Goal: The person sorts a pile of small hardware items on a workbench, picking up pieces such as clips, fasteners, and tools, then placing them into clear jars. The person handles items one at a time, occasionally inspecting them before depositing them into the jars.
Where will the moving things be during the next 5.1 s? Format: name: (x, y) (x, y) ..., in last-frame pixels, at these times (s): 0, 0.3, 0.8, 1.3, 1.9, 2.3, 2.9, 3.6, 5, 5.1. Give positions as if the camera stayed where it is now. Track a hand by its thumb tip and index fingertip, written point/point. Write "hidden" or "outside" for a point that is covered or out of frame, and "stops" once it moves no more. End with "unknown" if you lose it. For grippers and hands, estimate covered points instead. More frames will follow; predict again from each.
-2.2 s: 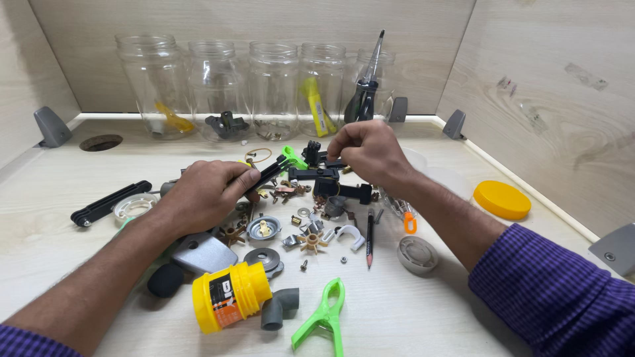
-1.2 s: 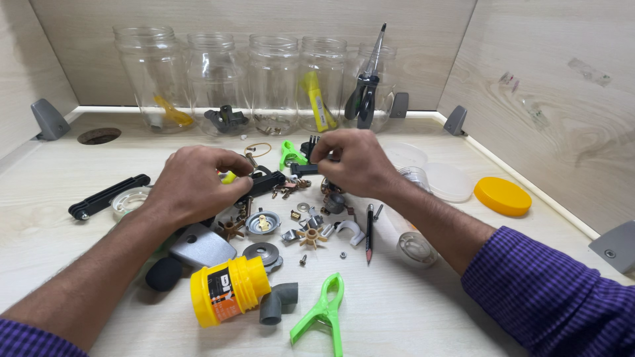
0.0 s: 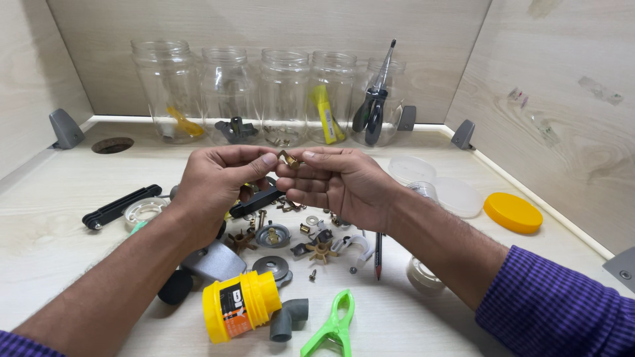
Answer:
small brass clip: (289, 160) (287, 160) (297, 56) (295, 46) hidden hidden hidden hidden hidden hidden
black plastic phone clamp: (356, 193) (356, 193) (356, 193) (356, 193) (356, 193) (360, 194) (365, 194) (304, 174) (290, 138) (289, 128)
black plastic extension arm: (255, 202) (255, 202) (255, 202) (255, 202) (255, 202) (267, 198) (270, 199) hidden (259, 203) (259, 203)
left hand: (271, 159)/(277, 157) (270, 160)/(279, 157) (267, 165)/(266, 143) (274, 167)/(272, 150) (248, 163)/(248, 145) (258, 198)/(260, 176) (254, 209)/(260, 192) (306, 197)/(303, 148) (265, 145)/(272, 133) (259, 133)/(264, 122)
right hand: (309, 151)/(287, 156) (305, 156)/(285, 156) (304, 61)/(305, 54) (300, 48)/(303, 44) (321, 106)/(320, 102) (323, 174)/(321, 166) (378, 191)/(363, 179) (312, 160)/(301, 143) (318, 119)/(311, 125) (323, 120)/(313, 124)

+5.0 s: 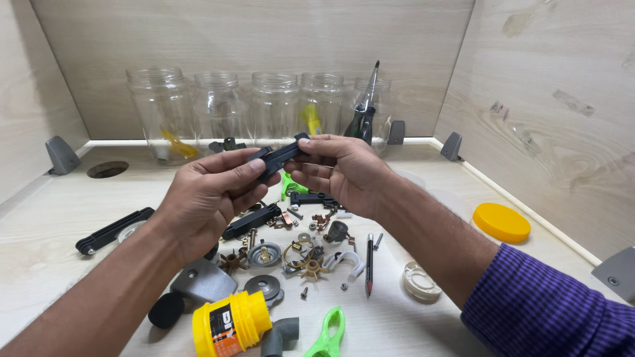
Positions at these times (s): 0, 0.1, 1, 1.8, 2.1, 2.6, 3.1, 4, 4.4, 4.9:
black plastic phone clamp: (279, 158) (277, 148) (201, 61) (220, 137) stops
yellow blade case: (226, 207) (226, 207) (226, 207) (226, 207) (226, 207) (226, 207) (226, 207) (232, 194) (227, 165) (255, 183)
left hand: (255, 166)/(261, 154) (248, 154)/(254, 143) (200, 58)/(186, 33) (265, 215)/(264, 191) (267, 231)/(274, 203) (258, 216)/(264, 196) (252, 202)/(255, 189) (225, 205)/(219, 198) (211, 163)/(211, 161) (242, 182)/(249, 175)
right hand: (305, 139)/(299, 144) (310, 140)/(301, 144) (294, 208)/(291, 204) (291, 217)/(288, 210) (284, 227)/(281, 212) (300, 213)/(292, 209) (302, 212)/(300, 214) (296, 205)/(299, 202) (297, 203)/(299, 201) (304, 173)/(303, 155)

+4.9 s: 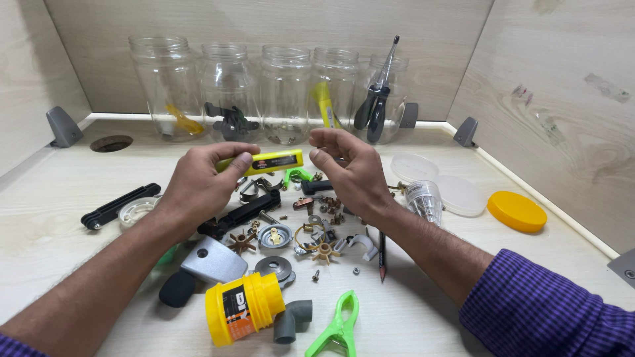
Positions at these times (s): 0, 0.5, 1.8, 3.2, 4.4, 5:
yellow blade case: (262, 163) (274, 147) (346, 102) stops
green plastic clothes clip: (297, 177) (297, 177) (297, 177) (297, 177) (289, 158) (276, 149)
left hand: (248, 162)/(255, 155) (258, 149)/(259, 137) (258, 164)/(257, 142) (247, 195)/(257, 188) (260, 162)/(259, 140) (256, 148)/(258, 137)
right hand: (313, 154)/(312, 135) (296, 161)/(287, 132) (351, 50)/(348, 34) (306, 188)/(308, 180) (299, 181)/(298, 149) (292, 185)/(298, 129)

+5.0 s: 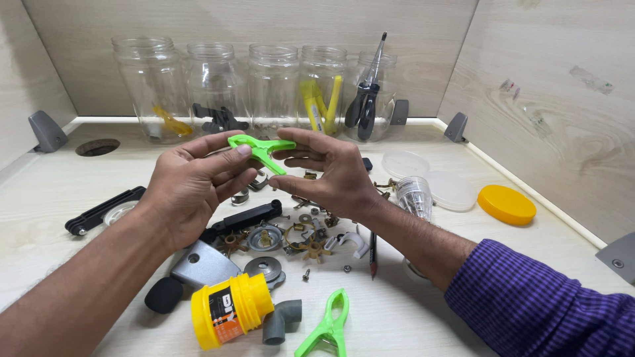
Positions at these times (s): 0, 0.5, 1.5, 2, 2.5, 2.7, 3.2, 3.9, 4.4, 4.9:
green plastic clothes clip: (261, 150) (260, 157) (178, 101) (125, 15) (161, 109) stops
short red pencil: hidden hidden (209, 194) (209, 194) (209, 194) (209, 194) (224, 194) (220, 204) (234, 210) (234, 173)
left hand: (241, 150)/(243, 138) (252, 174)/(243, 134) (154, 105)/(154, 89) (107, 10)/outside (130, 38)/(126, 11) (226, 154)/(224, 141) (222, 200)/(222, 185) (219, 190)/(223, 183) (231, 219)/(226, 209) (233, 155)/(242, 155)
right hand: (278, 186)/(283, 130) (285, 176)/(282, 150) (293, 162)/(292, 135) (290, 170)/(287, 159) (286, 176)/(283, 164) (287, 181)/(282, 169) (285, 202)/(285, 196) stops

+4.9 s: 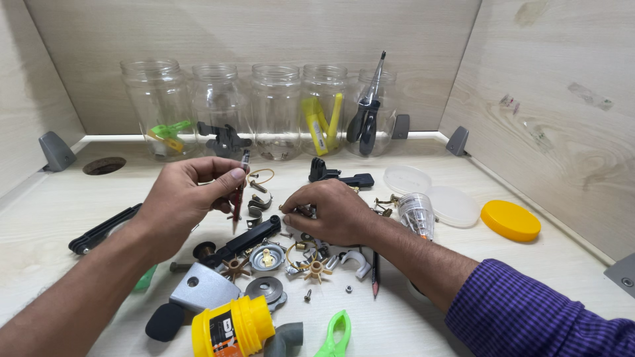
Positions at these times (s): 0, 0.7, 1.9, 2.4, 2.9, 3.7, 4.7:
short red pencil: (239, 193) (273, 176) (407, 57) (383, 71) (381, 90) (377, 134) (377, 134)
black pencil: (376, 273) (376, 273) (376, 273) (376, 273) (376, 273) (376, 264) (334, 229)
black plastic extension arm: (248, 239) (248, 239) (248, 239) (248, 239) (248, 239) (258, 229) (251, 221)
left hand: (239, 175)/(247, 175) (242, 171)/(241, 160) (257, 190)/(262, 184) (261, 197)/(264, 191) (257, 200)/(260, 190) (272, 245)/(271, 210) (253, 232)/(267, 205)
right hand: (287, 220)/(287, 213) (279, 209)/(273, 170) (418, 52)/(426, 26) (396, 61)/(402, 27) (337, 121)/(332, 115) (376, 245)/(362, 236) (326, 226)/(320, 219)

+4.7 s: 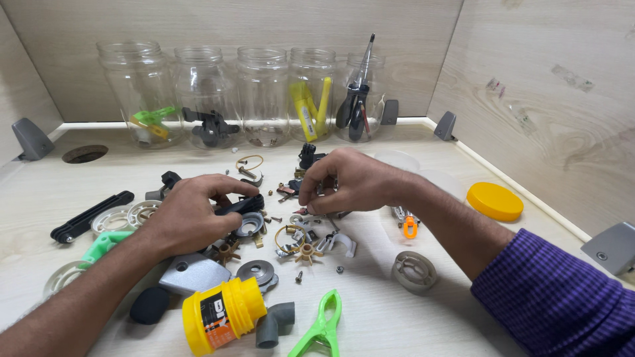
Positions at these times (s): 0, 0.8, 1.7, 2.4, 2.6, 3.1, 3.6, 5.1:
small copper clip: hidden hidden (269, 166) (268, 158) (282, 103) (269, 46) hidden hidden
left hand: (241, 218)/(255, 192) (250, 220)/(258, 191) (258, 180)/(261, 166) (256, 179)/(255, 159) (250, 176)/(245, 151) (246, 185)/(249, 162) (246, 193)/(250, 172) (248, 224)/(246, 198)
right hand: (315, 210)/(309, 204) (309, 207)/(303, 197) (279, 176)/(269, 163) (279, 164)/(267, 161) (294, 112)/(287, 108) (274, 51)/(275, 45) (282, 74)/(281, 64) (310, 190)/(303, 183)

